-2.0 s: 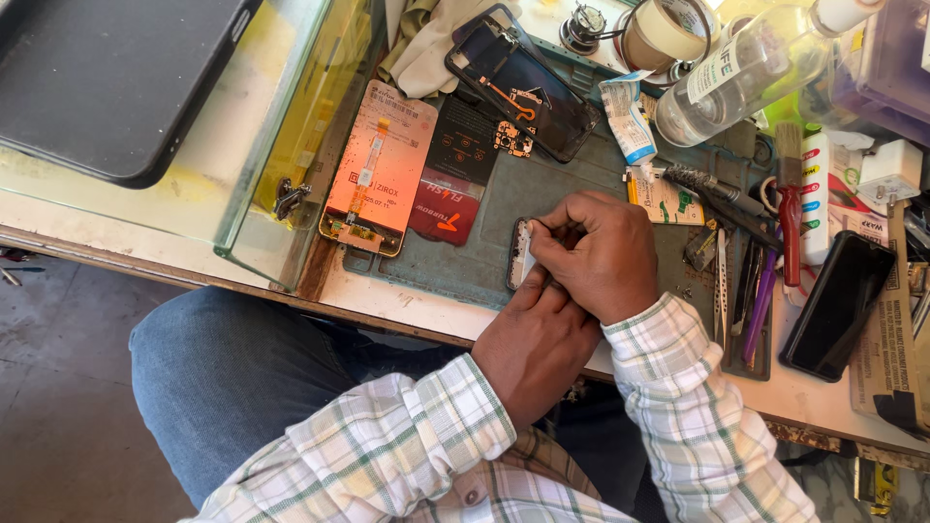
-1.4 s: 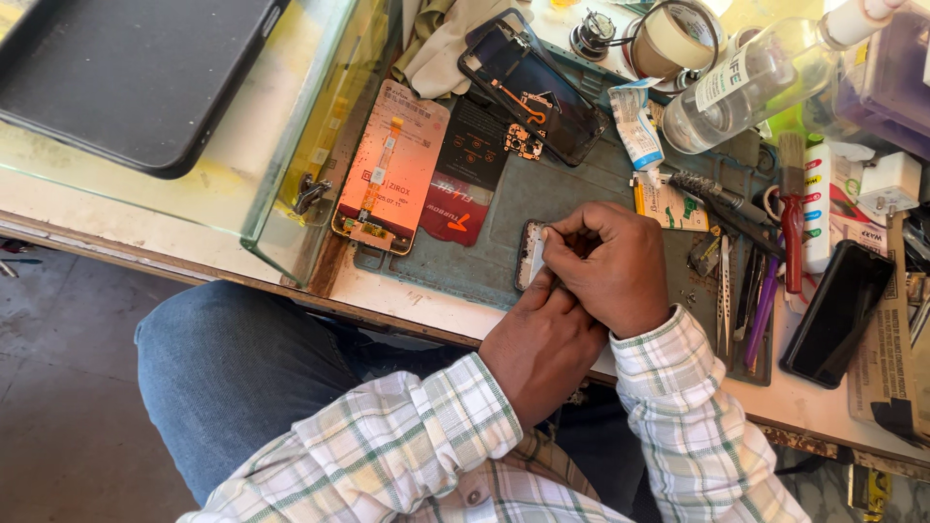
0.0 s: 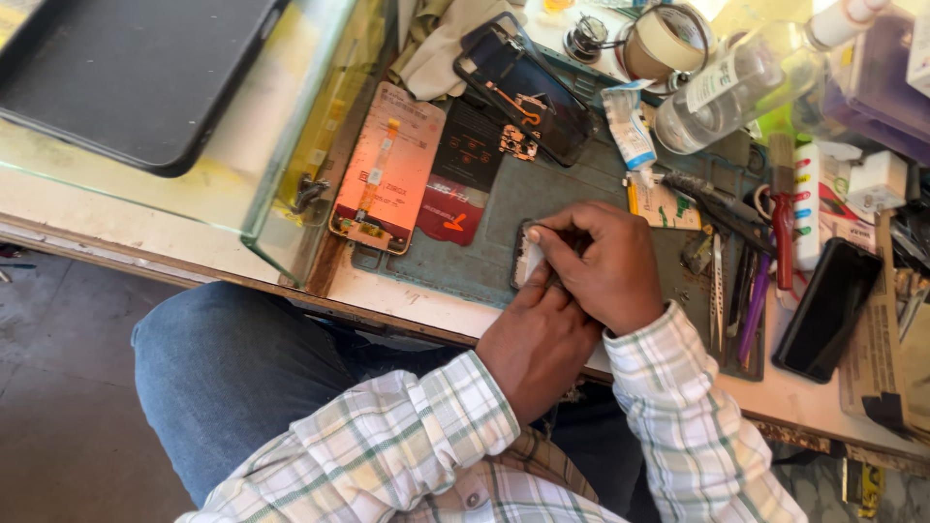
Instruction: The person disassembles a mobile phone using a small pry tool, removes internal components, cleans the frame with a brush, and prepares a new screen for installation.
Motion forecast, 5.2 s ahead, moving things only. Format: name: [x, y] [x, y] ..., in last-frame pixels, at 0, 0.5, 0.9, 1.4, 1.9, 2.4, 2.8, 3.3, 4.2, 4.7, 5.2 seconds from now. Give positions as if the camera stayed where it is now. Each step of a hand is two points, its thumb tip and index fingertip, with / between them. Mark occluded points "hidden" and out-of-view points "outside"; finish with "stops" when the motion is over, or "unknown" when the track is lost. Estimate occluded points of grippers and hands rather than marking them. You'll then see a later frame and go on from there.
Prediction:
phone frame: [533, 257] [566, 266] [561, 267] [589, 280] [577, 281] stops
small metal blade: [530, 227] [594, 225] [577, 236] [639, 244] [744, 302] [771, 329] [781, 329] [763, 325] [629, 265] [609, 271] [545, 242]
left hand: [580, 344]/[588, 314] [580, 384]/[614, 300] [574, 378]/[596, 301] [552, 270]/[554, 246] [553, 254]/[559, 253] [687, 323]/[679, 320] [624, 293]/[624, 271] [561, 391]/[578, 295] [563, 378]/[556, 361] [550, 350]/[522, 324] [532, 311]/[520, 260]
right hand: [536, 236]/[545, 230] [596, 233]/[598, 222] [586, 244]/[588, 237] [650, 249]/[650, 249] [762, 304]/[762, 310] [772, 336]/[774, 337] [787, 335]/[787, 336] [765, 331]/[766, 336] [632, 275]/[638, 268] [613, 279]/[620, 270] [553, 253]/[557, 240]

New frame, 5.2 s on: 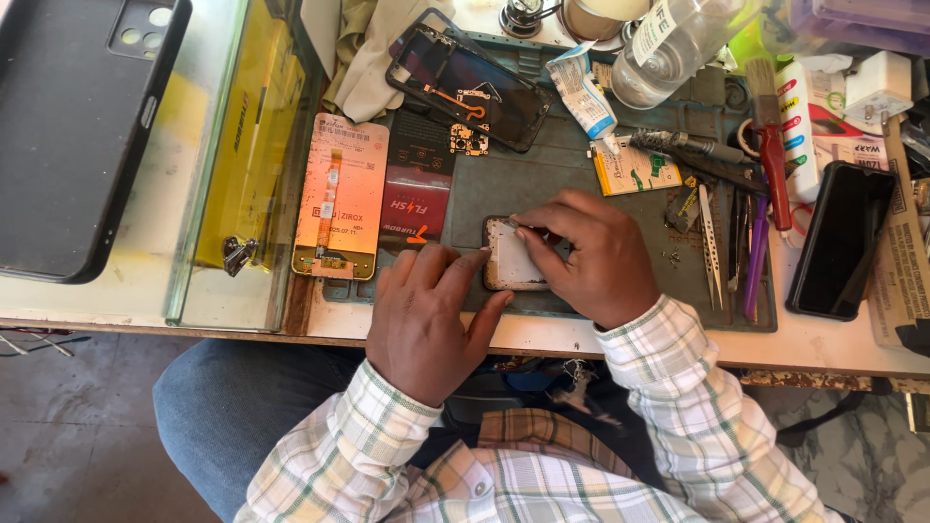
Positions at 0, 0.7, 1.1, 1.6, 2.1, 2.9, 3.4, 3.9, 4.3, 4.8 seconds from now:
phone frame: [535, 257] [558, 256] [544, 257] [525, 259] [542, 257] [569, 257] [572, 257] [530, 247] [525, 244] [528, 238]
small metal blade: [510, 222] [602, 214] [543, 228] [505, 222] [546, 224] [644, 228] [683, 230] [651, 237] [616, 214] [609, 205]
left hand: [505, 296]/[483, 248] [523, 304]/[473, 201] [526, 299]/[485, 210] [525, 299]/[486, 211] [529, 299]/[484, 213] [529, 302]/[484, 214] [533, 300]/[487, 214] [487, 286]/[444, 197] [621, 374]/[589, 250] [616, 373]/[586, 249]
right hand: [521, 232]/[522, 218] [609, 219]/[611, 208] [549, 238]/[555, 232] [515, 231]/[525, 228] [549, 233]/[558, 231] [648, 233]/[656, 238] [689, 237]/[694, 241] [655, 249]/[658, 241] [629, 219]/[626, 206] [622, 212]/[618, 197]

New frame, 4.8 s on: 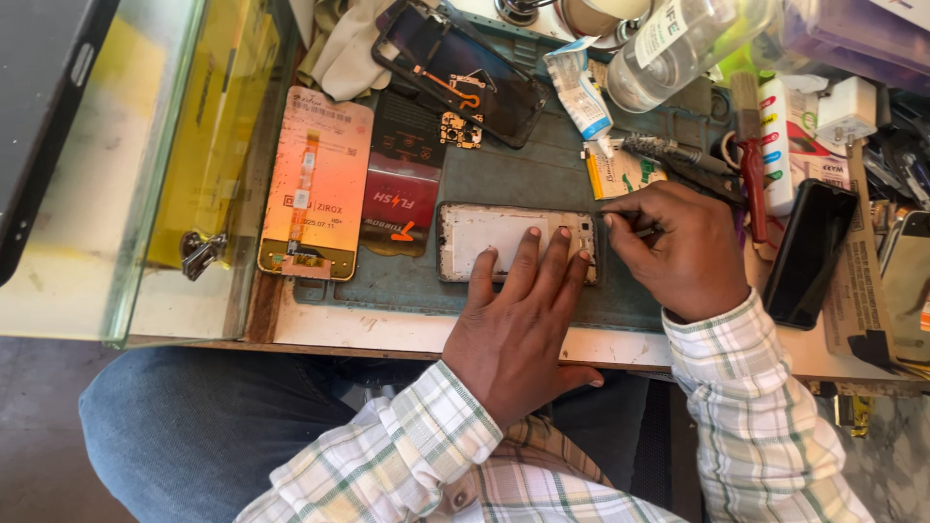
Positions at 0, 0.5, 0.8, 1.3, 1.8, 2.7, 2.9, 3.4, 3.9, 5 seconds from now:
phone frame: [517, 241] [519, 242] [565, 251] [600, 200] [599, 262] [553, 280] stops
small metal blade: [602, 212] [626, 222] [652, 266] [612, 286] [607, 259] [554, 248] [499, 245] [626, 241] [625, 271] [476, 261]
left hand: [600, 384]/[576, 256] [606, 383]/[578, 255] [566, 300]/[569, 198] [584, 246]/[561, 132] [586, 240]/[506, 153] [498, 349]/[476, 283] [501, 362]/[491, 298] [499, 338]/[472, 282] [496, 342]/[475, 290] [518, 369]/[487, 293]
right hand: [614, 219]/[611, 204] [636, 230]/[639, 221] [657, 266]/[659, 264] [625, 294]/[623, 279] [623, 274]/[618, 259] [569, 258]/[569, 245] [508, 253]/[514, 242] [631, 252]/[641, 244] [631, 271]/[633, 266] [486, 263]/[486, 253]

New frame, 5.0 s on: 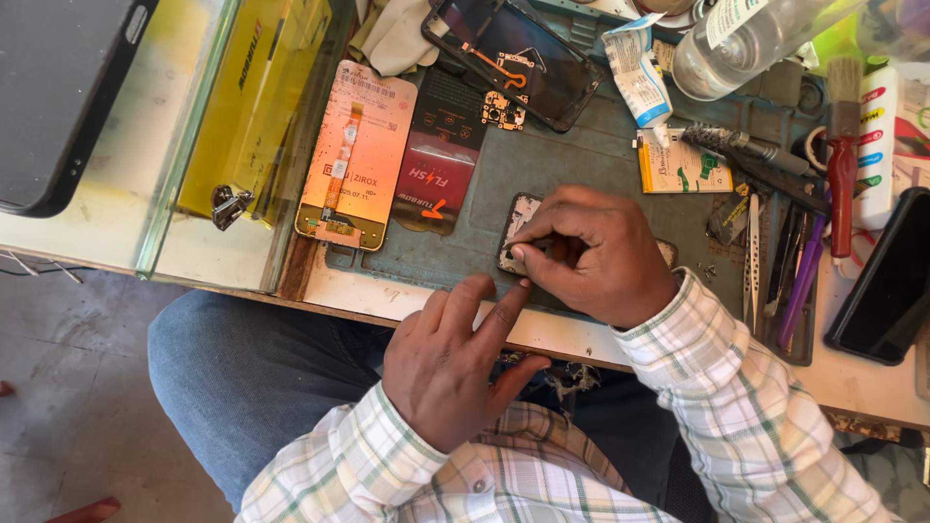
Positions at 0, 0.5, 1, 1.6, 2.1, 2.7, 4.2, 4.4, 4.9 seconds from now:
phone frame: [559, 247] [548, 248] [549, 251] [558, 260] [554, 252] [556, 253] [585, 258] stops
small metal blade: [510, 250] [506, 252] [511, 233] [528, 199] [530, 198] [533, 198] [528, 315] [546, 333] [791, 233]
left hand: [542, 366]/[518, 284] [541, 365]/[517, 282] [540, 370]/[519, 285] [541, 369]/[518, 286] [543, 369]/[518, 283] [548, 348]/[501, 252] [523, 326]/[512, 310] [535, 336]/[528, 329] [510, 321]/[502, 319]
right hand: [520, 253]/[521, 242] [519, 256]/[520, 243] [521, 244]/[528, 224] [536, 203]/[539, 197] [536, 203]/[546, 202] [539, 204]/[551, 202] [548, 329]/[537, 310] [570, 345]/[558, 330] [810, 241]/[825, 212]

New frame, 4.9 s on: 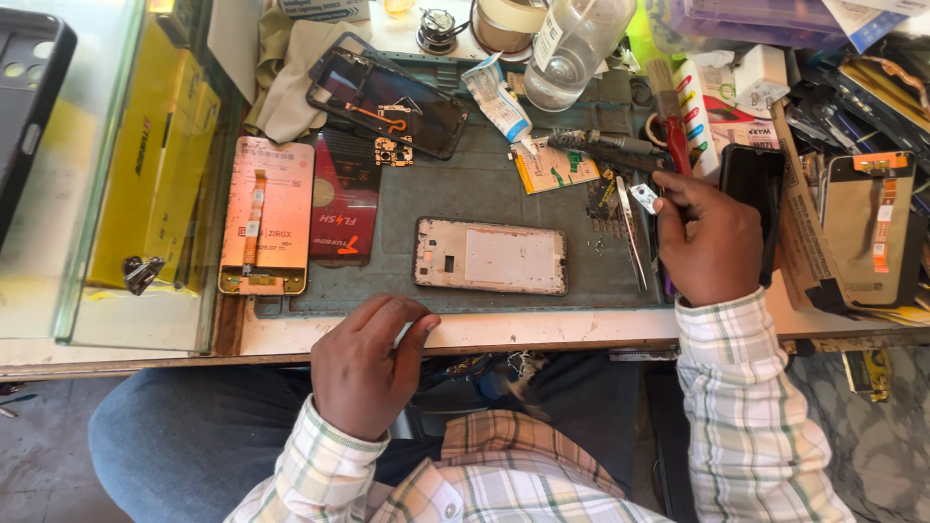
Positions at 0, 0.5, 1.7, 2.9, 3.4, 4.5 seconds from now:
white and blue screen protector pack: hidden hidden [512, 156] [326, 87] stops
left hand: [429, 317]/[422, 318] [434, 324]/[427, 322] [494, 178]/[496, 161] [317, 67]/[283, 43] outside/[351, 6] unknown
right hand: [660, 198]/[662, 173] [648, 201]/[658, 201] [660, 239]/[666, 225] [714, 225]/[719, 219] [677, 243]/[681, 223] [673, 219]/[676, 213]

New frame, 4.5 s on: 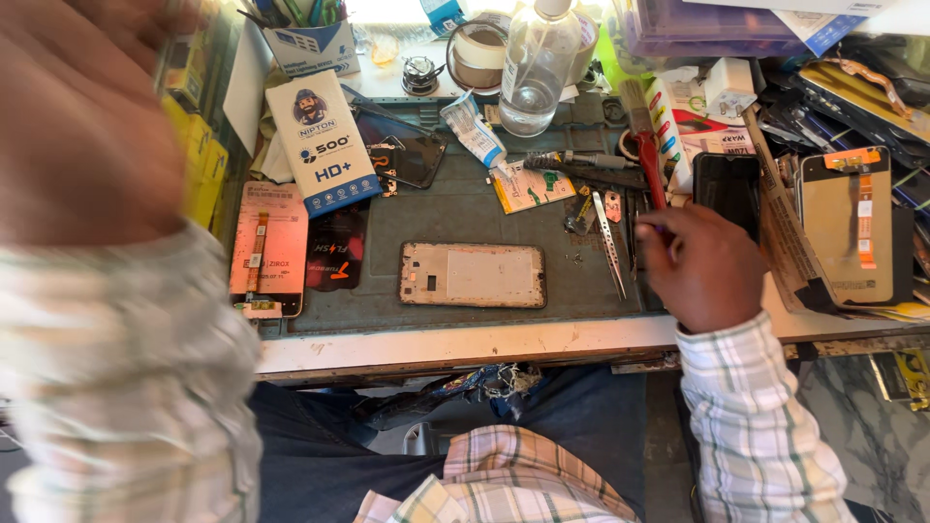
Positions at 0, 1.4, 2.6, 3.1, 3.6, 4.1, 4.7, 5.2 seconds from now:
right hand: [641, 231]/[645, 225] [604, 209]/[617, 186] [610, 191]/[616, 179] [601, 207]/[605, 182] [612, 198]/[611, 188] [619, 186]/[621, 177] [629, 211]/[622, 188] [533, 255]/[527, 237]

